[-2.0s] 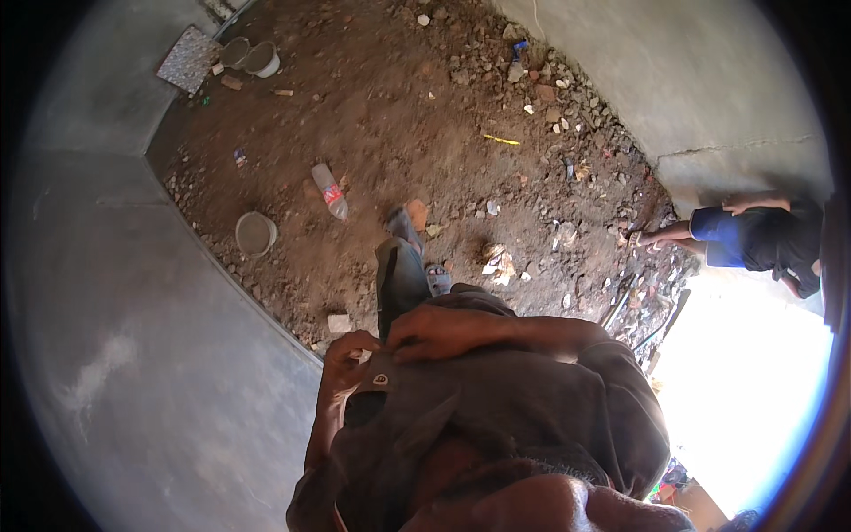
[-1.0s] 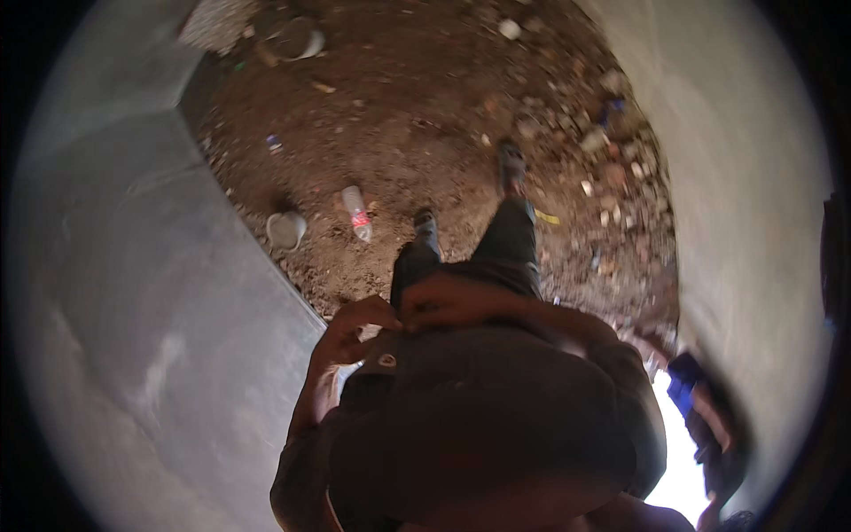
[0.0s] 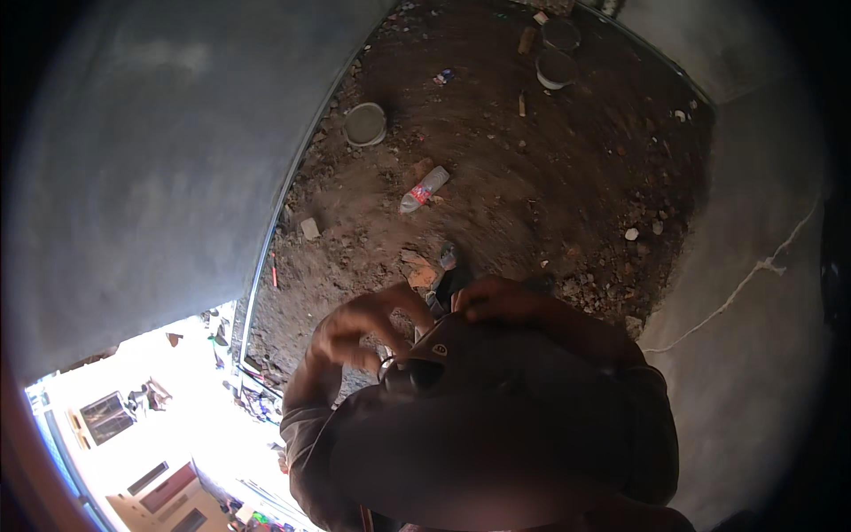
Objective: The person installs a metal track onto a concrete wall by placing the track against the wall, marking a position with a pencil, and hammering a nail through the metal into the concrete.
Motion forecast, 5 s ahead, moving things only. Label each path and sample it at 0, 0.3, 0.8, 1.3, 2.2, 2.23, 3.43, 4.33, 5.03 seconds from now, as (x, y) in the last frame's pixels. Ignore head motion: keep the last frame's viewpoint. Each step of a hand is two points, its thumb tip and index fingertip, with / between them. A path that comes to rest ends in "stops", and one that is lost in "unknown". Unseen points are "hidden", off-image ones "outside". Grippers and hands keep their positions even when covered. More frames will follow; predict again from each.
left hand: (395, 361)/(403, 352) (336, 387)/(341, 380) (315, 332)/(314, 322) (353, 251)/(352, 239) (304, 285)/(301, 270) (298, 292)/(295, 277) (195, 409)/(194, 406) (183, 436)/(180, 431) (239, 392)/(243, 391)
right hand: (467, 317)/(454, 313) (399, 315)/(400, 313) (374, 299)/(377, 301) (374, 212)/(384, 224) (338, 262)/(343, 268) (330, 270)/(335, 276) (217, 359)/(221, 360) (233, 293)/(237, 290) (218, 367)/(220, 363)

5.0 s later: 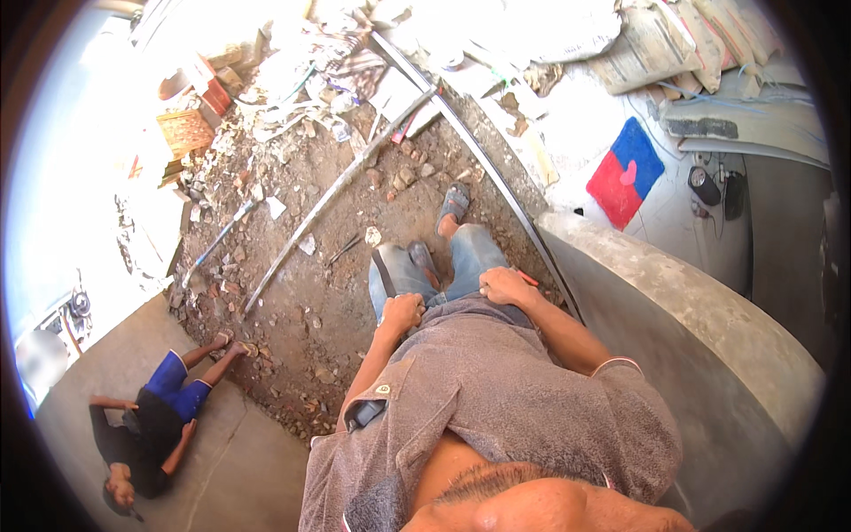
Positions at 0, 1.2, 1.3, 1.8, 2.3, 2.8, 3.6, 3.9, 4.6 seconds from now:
long silver metal track: (512, 202) (512, 202) (512, 202) (512, 202) (512, 202) (509, 207) (527, 229) stops
small nail: hidden hidden hidden (465, 126) (445, 132) hidden hidden hidden hidden
left hand: (421, 314)/(418, 312) (412, 190)/(413, 172) (411, 193)/(412, 175) (427, 161)/(429, 149) (450, 134)/(454, 138) (484, 162)/(486, 164) (504, 233)/(504, 235) (514, 243)/(513, 243) (518, 239)/(517, 239)
right hand: (483, 289)/(486, 287) (470, 123)/(471, 123) (471, 118)/(472, 119) (472, 127)/(471, 129) (452, 156)/(451, 156) (492, 290)/(496, 290) (517, 296)/(520, 294) (508, 250)/(507, 248) (516, 244)/(513, 242)

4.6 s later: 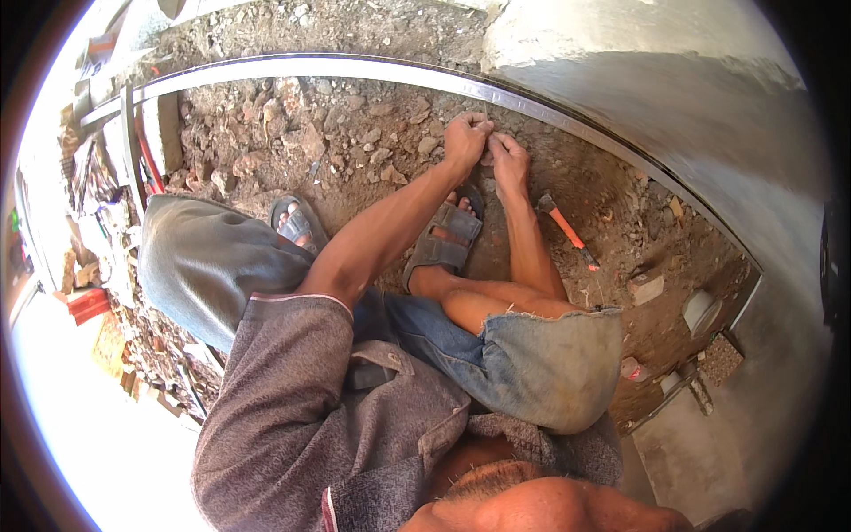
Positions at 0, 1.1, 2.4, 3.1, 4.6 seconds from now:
left hand: (489, 123)/(488, 123) (477, 91)/(463, 96) (474, 92)/(472, 99) (477, 94)/(466, 99) (474, 88)/(473, 99)
right hand: (492, 136)/(485, 136) (486, 119)/(480, 117) stops

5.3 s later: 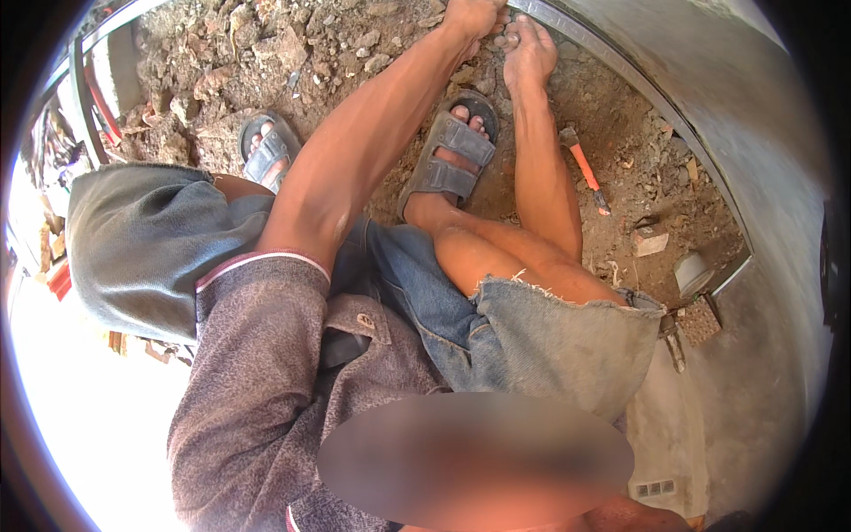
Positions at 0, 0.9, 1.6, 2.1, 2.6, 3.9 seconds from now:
hammer with orange handle: (585, 169) (585, 169) (585, 169) (585, 169) (578, 153) (581, 53)
long silver metal track: (532, 8) outside outside outside outside outside
left hand: outside/(506, 8) outside/(505, 6) outside/(509, 4) outside/(506, 1) outside/(505, 6) outside
right hand: (520, 17)/(516, 14) (518, 15)/(524, 16) (516, 14)/(539, 20) (566, 91)/(576, 87) (574, 160)/(581, 148) (561, 58)/(542, 53)

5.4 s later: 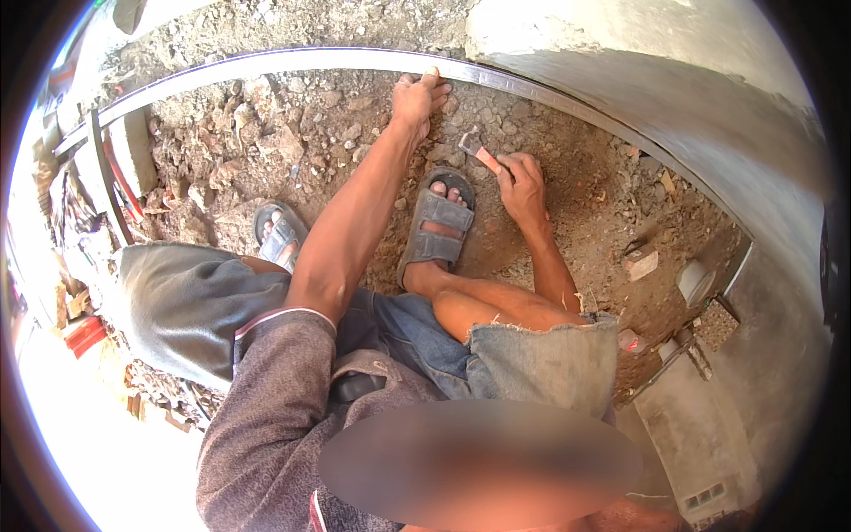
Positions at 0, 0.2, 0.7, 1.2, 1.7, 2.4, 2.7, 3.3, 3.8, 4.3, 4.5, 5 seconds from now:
right hand: (502, 166)/(504, 153) (496, 120)/(499, 111) (472, 88)/(469, 86) (471, 87)/(468, 85) (474, 88)/(471, 85) (477, 88)/(475, 87) (474, 86)/(473, 83) (473, 85)/(471, 84) (476, 84)/(474, 82) (475, 85)/(472, 83) (477, 87)/(479, 85) (469, 96)/(471, 91)

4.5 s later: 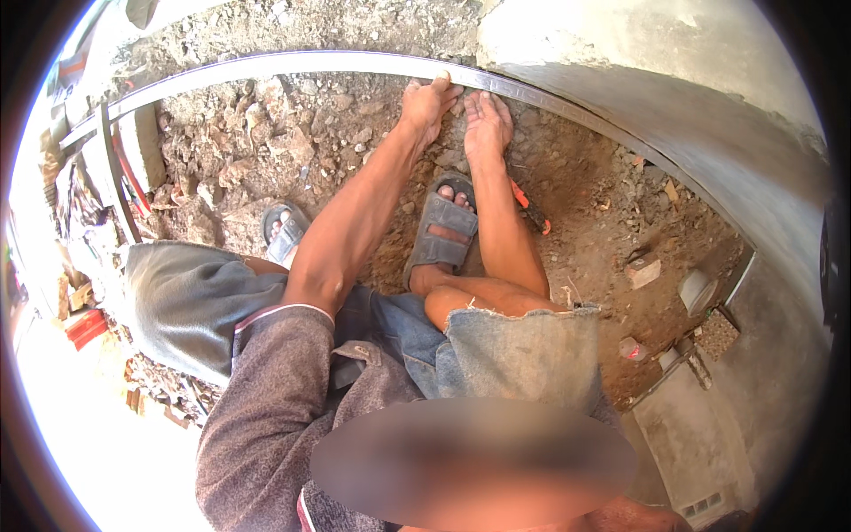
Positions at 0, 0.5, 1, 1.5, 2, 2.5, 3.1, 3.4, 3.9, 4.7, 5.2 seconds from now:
long silver metal track: (487, 81) (489, 82) (444, 80) (444, 80) (444, 80) (444, 80) (444, 80) (444, 80) (444, 80) (444, 80) (410, 70)
left hand: (445, 74)/(443, 75) (447, 74)/(447, 77) (453, 89)/(445, 101) (183, 83)/(182, 84) (166, 75)/(166, 76) (170, 83)/(170, 82) (174, 90)/(178, 86) (178, 85)/(181, 84) (139, 99)/(142, 99) (131, 109)/(135, 103) (167, 109)/(157, 82)
right hand: (486, 94)/(488, 92) (478, 102)/(480, 98) (490, 176)/(487, 157) (318, 418)/(298, 415) (285, 367)/(286, 344) (286, 304)/(276, 291) (305, 321)/(290, 309) (316, 332)/(291, 316) (299, 365)/(293, 357) (352, 285)/(333, 272) (531, 208)/(534, 196)

